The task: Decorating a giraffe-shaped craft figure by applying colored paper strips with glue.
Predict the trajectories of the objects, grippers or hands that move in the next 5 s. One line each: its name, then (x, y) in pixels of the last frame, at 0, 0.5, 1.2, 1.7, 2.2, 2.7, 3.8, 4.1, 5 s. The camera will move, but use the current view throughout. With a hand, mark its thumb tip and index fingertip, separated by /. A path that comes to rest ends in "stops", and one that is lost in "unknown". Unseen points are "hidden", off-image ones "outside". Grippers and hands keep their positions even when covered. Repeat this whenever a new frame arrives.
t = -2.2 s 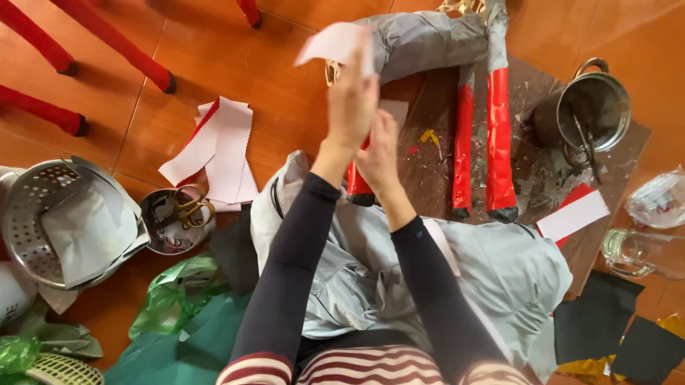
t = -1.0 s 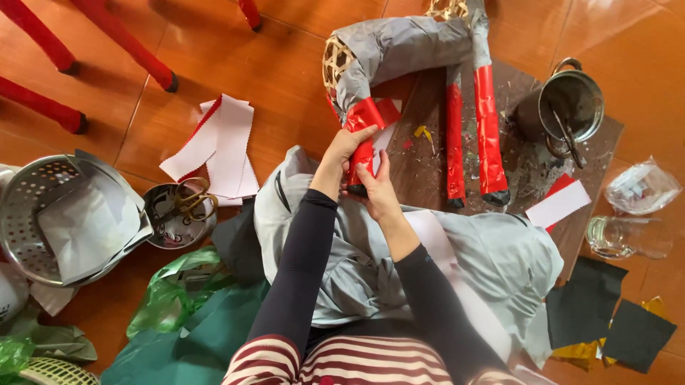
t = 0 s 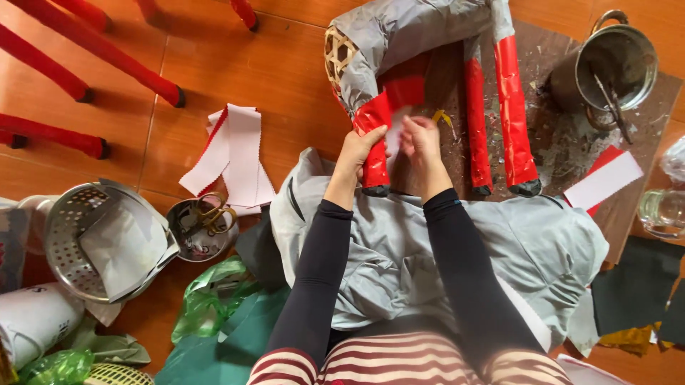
bamboo giraffe figure with gray body and red legs: (412, 27) (409, 32) (393, 31) (391, 35) (401, 38) (424, 33) (305, 116) (314, 131) (316, 166)
short red paper strip with white back: (383, 105) (362, 119) (302, 90) (327, 69) (336, 65) (347, 62) (363, 109) (373, 115) (347, 135)
left hand: (384, 127)/(384, 130) (385, 128)/(386, 125) (309, 88)/(317, 85) (342, 73)/(318, 52) (344, 70)/(337, 42) (331, 115)/(301, 94) (289, 235)/(245, 196) (282, 238)/(236, 196) (290, 225)/(244, 194)
right hand: (409, 114)/(412, 115) (353, 94)/(374, 107) (356, 96)/(348, 106) (367, 155)/(364, 145) (375, 157)/(369, 146) (392, 154)/(383, 134) (356, 240)/(358, 183) (351, 244)/(353, 185) (398, 225)/(403, 182)

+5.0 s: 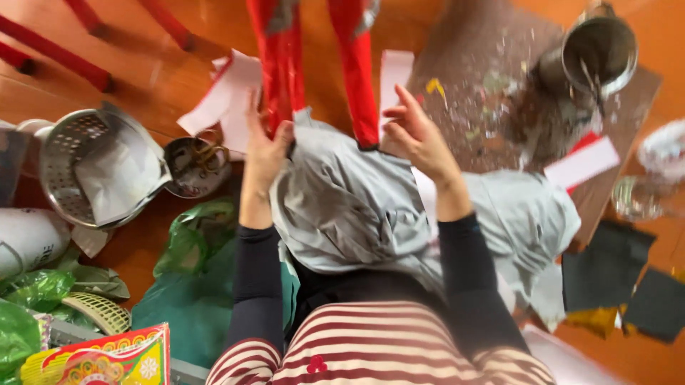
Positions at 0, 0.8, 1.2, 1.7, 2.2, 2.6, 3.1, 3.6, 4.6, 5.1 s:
bamboo giraffe figure with gray body and red legs: (316, 27) outside stops
short red paper strip with white back: (346, 16) outside stops
long red paper strip with white back: (428, 203) (455, 263) (411, 224) (400, 220) (417, 247) (436, 244) (441, 225) (457, 164) (471, 109) (438, 122)
thin glue brush: (597, 98) (597, 98) (597, 98) (597, 98) (597, 98) (597, 98) (597, 98) (597, 98) (597, 98) (606, 115)
left hand: (290, 125)/(249, 92) (413, 246)/(422, 220) (401, 195)/(412, 171) (381, 190)/(392, 168) (442, 235)/(442, 225) (461, 227)/(472, 205) (453, 211)/(461, 195) (483, 145)/(492, 142) (442, 168)/(445, 163) (422, 152)/(420, 161)
right hand: (391, 128)/(398, 87) (452, 214)/(460, 192) (450, 233)/(447, 204) (457, 235)/(451, 235) (447, 232)/(445, 228) (458, 221)/(460, 217) (478, 195)/(477, 202) (536, 141)/(529, 135) (564, 63)/(558, 54) (618, 130)/(618, 128)

